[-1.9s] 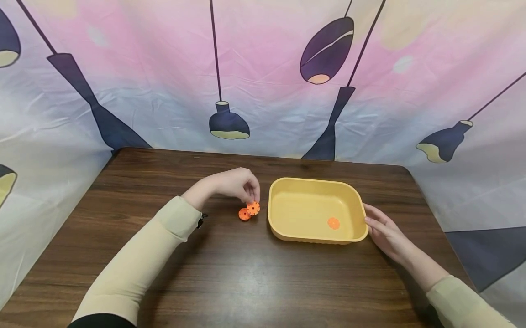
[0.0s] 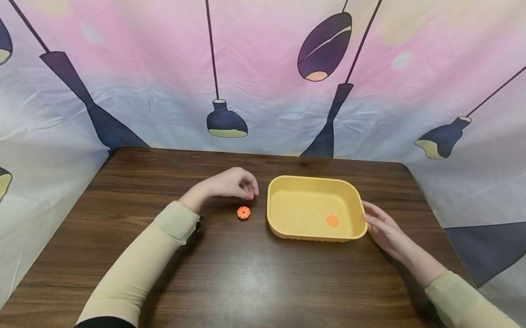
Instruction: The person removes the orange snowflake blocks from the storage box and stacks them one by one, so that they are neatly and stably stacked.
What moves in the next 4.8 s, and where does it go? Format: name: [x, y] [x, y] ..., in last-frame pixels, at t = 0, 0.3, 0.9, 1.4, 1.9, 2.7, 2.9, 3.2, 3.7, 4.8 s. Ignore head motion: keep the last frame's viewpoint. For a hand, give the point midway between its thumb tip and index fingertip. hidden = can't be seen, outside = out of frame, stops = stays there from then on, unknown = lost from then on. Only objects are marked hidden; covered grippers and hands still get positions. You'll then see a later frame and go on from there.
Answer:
left hand: [247, 197] [260, 192] [290, 198] [308, 206] [322, 210] [328, 219] [327, 221] [326, 226] [324, 229] [323, 231]

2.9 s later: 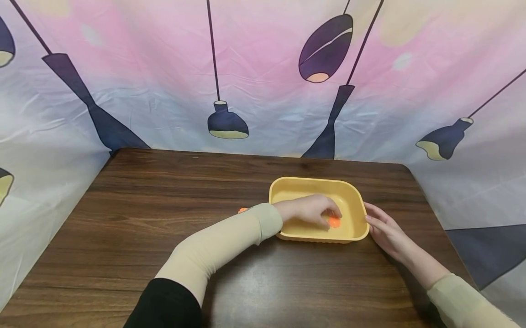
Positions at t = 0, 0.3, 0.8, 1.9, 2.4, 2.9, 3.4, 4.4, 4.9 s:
orange snowflake block: [334, 221] [333, 225] [330, 229] [329, 230] [326, 229] [318, 229] [307, 217] [253, 205] [245, 213]
left hand: [328, 223] [327, 228] [325, 231] [324, 233] [321, 232] [314, 227] [303, 215] [247, 201] [236, 207]

